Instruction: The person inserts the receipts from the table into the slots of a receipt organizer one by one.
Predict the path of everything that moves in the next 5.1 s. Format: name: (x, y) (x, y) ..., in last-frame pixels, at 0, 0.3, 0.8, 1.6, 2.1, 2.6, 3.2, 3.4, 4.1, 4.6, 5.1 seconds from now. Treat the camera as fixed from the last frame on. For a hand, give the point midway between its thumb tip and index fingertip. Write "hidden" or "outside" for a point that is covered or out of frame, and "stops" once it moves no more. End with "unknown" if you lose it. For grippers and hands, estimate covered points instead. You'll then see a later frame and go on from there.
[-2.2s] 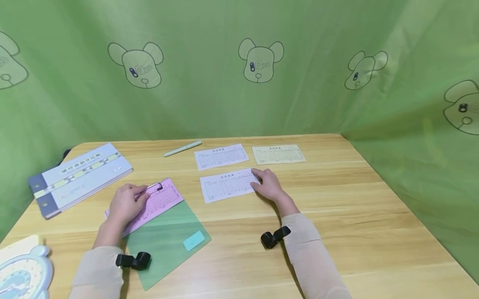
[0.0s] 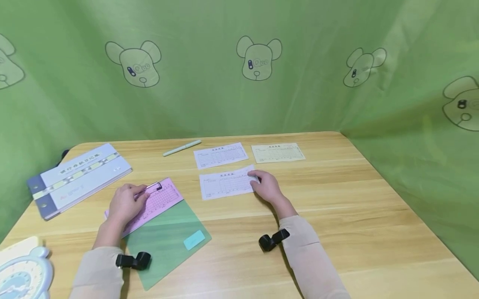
white paper receipt: (228, 183) (226, 183) (224, 180) (186, 200) (164, 208) (154, 212) (153, 210) (153, 210) (150, 205) stops
right hand: (262, 177) (263, 178) (260, 178) (228, 186) (207, 192) (194, 197) (193, 197) (192, 197) (188, 192) (187, 192) (193, 193)

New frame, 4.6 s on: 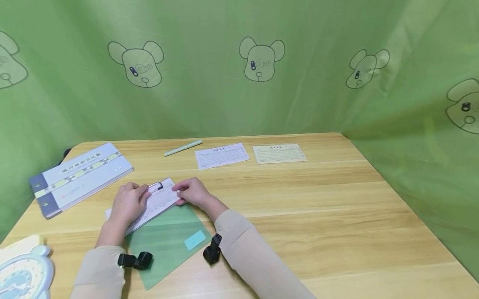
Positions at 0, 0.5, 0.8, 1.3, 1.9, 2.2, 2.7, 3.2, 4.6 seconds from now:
right hand: (188, 192) (194, 194) (207, 189) (245, 170) (288, 155) (300, 152) (307, 150) (310, 156) (313, 159)

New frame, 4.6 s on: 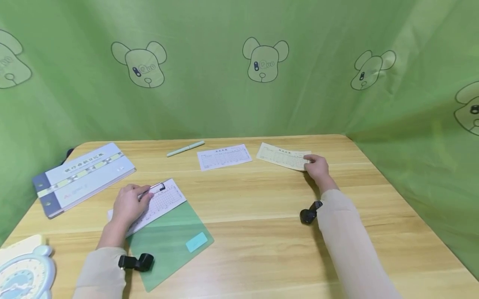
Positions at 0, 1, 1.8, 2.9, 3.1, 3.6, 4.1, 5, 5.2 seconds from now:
yellow paper receipt: (285, 157) (255, 155) (206, 181) (161, 208) (157, 211) (154, 211) (152, 207) stops
right hand: (316, 161) (291, 160) (247, 174) (203, 195) (199, 198) (195, 199) (192, 196) (191, 193) (194, 192)

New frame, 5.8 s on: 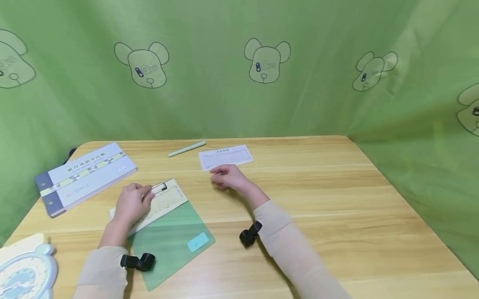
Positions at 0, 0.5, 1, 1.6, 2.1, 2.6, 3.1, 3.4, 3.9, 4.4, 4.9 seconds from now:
white paper receipt: (225, 157) (225, 157) (224, 157) (226, 158) (227, 160) (227, 164) (227, 165) (226, 165) (204, 175) (189, 201) (166, 213)
right hand: (224, 175) (251, 155) (254, 153) (256, 160) (256, 160) (258, 161) (259, 166) (258, 166) (243, 172) (226, 186) (207, 195)

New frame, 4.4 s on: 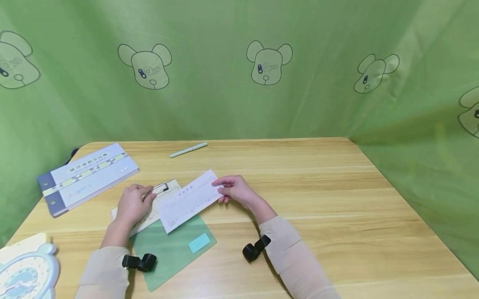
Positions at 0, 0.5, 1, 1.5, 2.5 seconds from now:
white paper receipt: (190, 201) (167, 213) (158, 213) (156, 211) hidden
right hand: (228, 187) (208, 195) (198, 199) (195, 198) unknown

